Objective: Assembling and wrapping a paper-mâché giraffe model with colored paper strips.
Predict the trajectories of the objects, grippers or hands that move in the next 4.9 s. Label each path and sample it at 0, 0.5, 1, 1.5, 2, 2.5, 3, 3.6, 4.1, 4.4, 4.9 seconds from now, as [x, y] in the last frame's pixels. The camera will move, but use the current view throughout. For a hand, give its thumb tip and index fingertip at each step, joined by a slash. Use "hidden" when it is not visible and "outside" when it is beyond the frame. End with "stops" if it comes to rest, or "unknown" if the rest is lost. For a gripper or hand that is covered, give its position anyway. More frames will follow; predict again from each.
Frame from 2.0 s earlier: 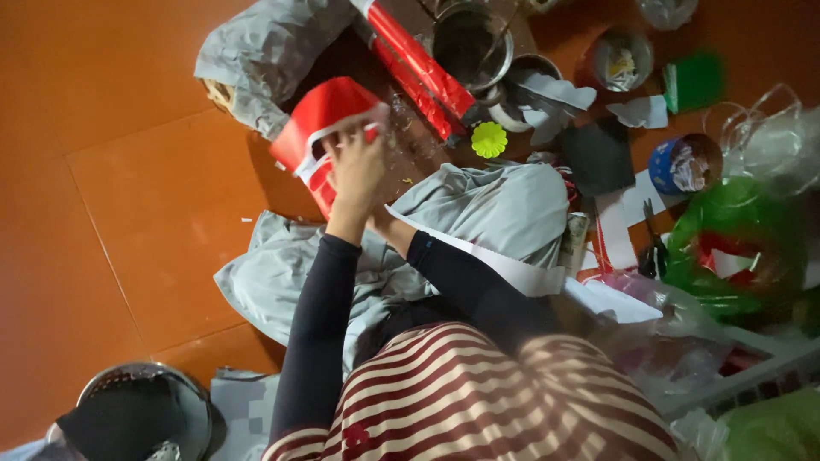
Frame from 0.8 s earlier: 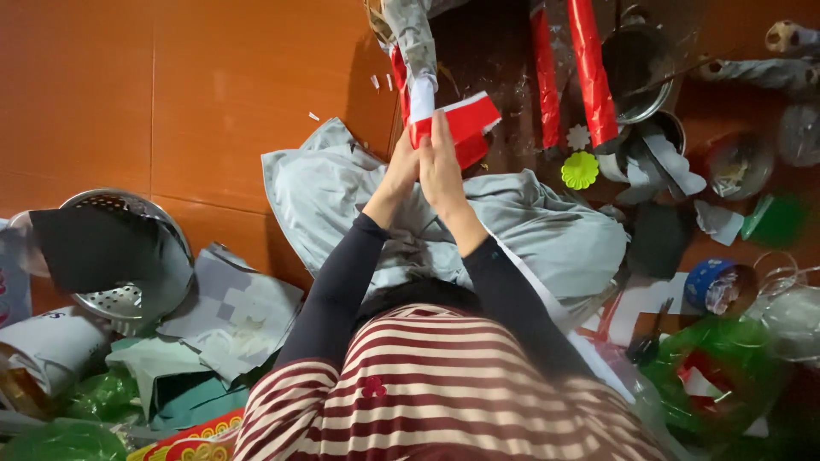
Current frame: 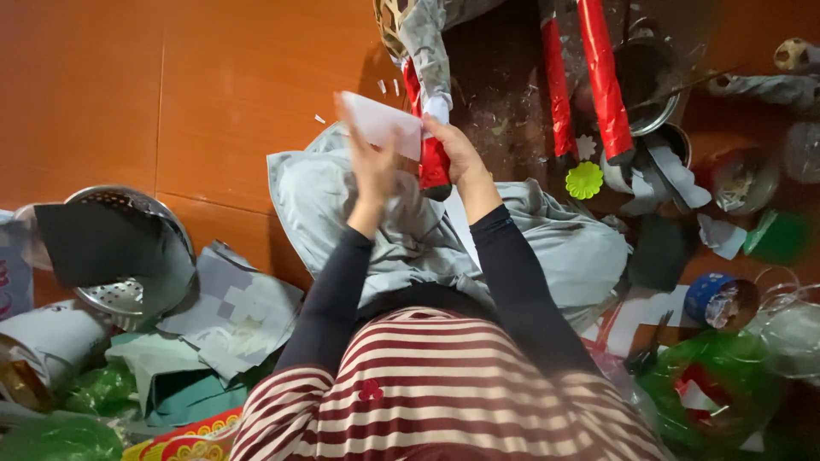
paper-mâché giraffe model with red legs: [436, 32] [436, 18] outside outside outside outside outside outside stops
red paper strip with white back: [384, 125] [494, 94] [490, 125] [404, 132] [335, 75] [463, 89] [455, 105] [372, 97] [416, 131] [425, 115] [396, 115]
left hand: [400, 131]/[345, 96] [507, 102]/[545, 58] [445, 142]/[419, 119] [456, 173]/[419, 114] [353, 86]/[306, 46] [464, 106]/[468, 43] [430, 127]/[395, 97] [411, 104]/[347, 64] [439, 33]/outside [413, 113]/[408, 109] [441, 120]/[433, 110]
right hand: [427, 117]/[414, 121] [442, 131]/[449, 112] [461, 137]/[454, 141] [416, 107]/[414, 114] [406, 133]/[400, 122] [459, 119]/[453, 103] [457, 112]/[447, 125] [424, 79]/[399, 81] [426, 89]/[444, 61] [469, 103]/[469, 95] [456, 125]/[450, 119]

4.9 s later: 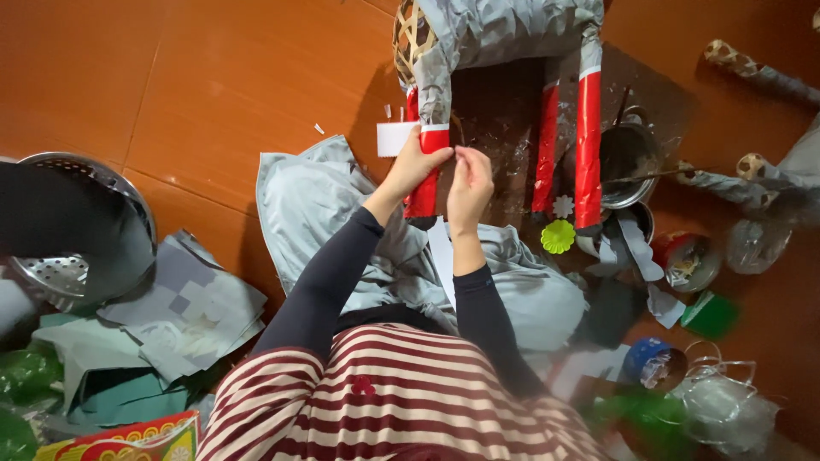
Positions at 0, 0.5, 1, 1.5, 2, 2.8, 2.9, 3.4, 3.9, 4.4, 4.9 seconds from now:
red paper strip with white back: [407, 138] [383, 118] [422, 113] [460, 107] [444, 104] [461, 107] [444, 114] [431, 115] [441, 125] [441, 118] [440, 113]
left hand: [448, 151]/[440, 141] [448, 155]/[411, 108] [467, 59]/[463, 7] [437, 118]/[445, 119] [450, 116]/[450, 114] [450, 125]/[456, 124] [460, 130]/[456, 123] [459, 140]/[462, 130] [431, 105]/[435, 101] [412, 102]/[430, 100] [422, 91]/[441, 98]
right hand: [465, 157]/[460, 151] [430, 114]/[419, 119] [421, 123]/[440, 100] [468, 122]/[463, 119] [416, 181]/[438, 152] [482, 116]/[479, 121] [480, 123]/[487, 118] [430, 94]/[440, 93] [430, 100]/[432, 91] [421, 163]/[446, 134] [420, 160]/[446, 133]

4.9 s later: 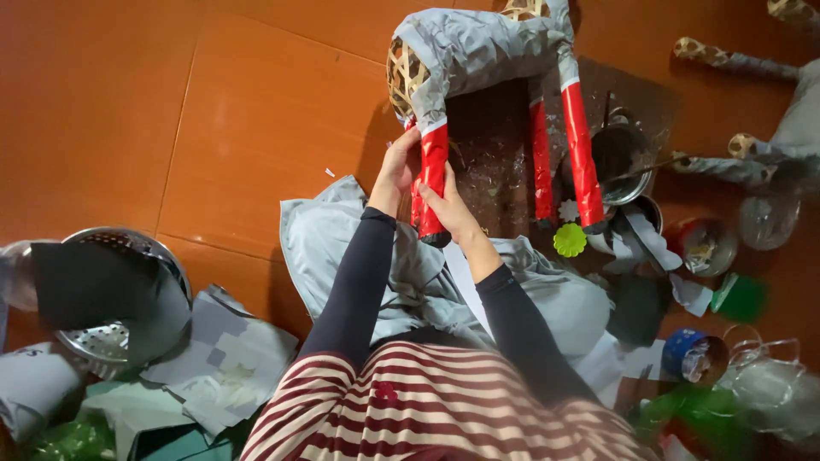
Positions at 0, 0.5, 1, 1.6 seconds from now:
right hand: [420, 184]/[441, 156] [423, 187]/[442, 155] [424, 189]/[435, 165] [438, 165]/[421, 167]

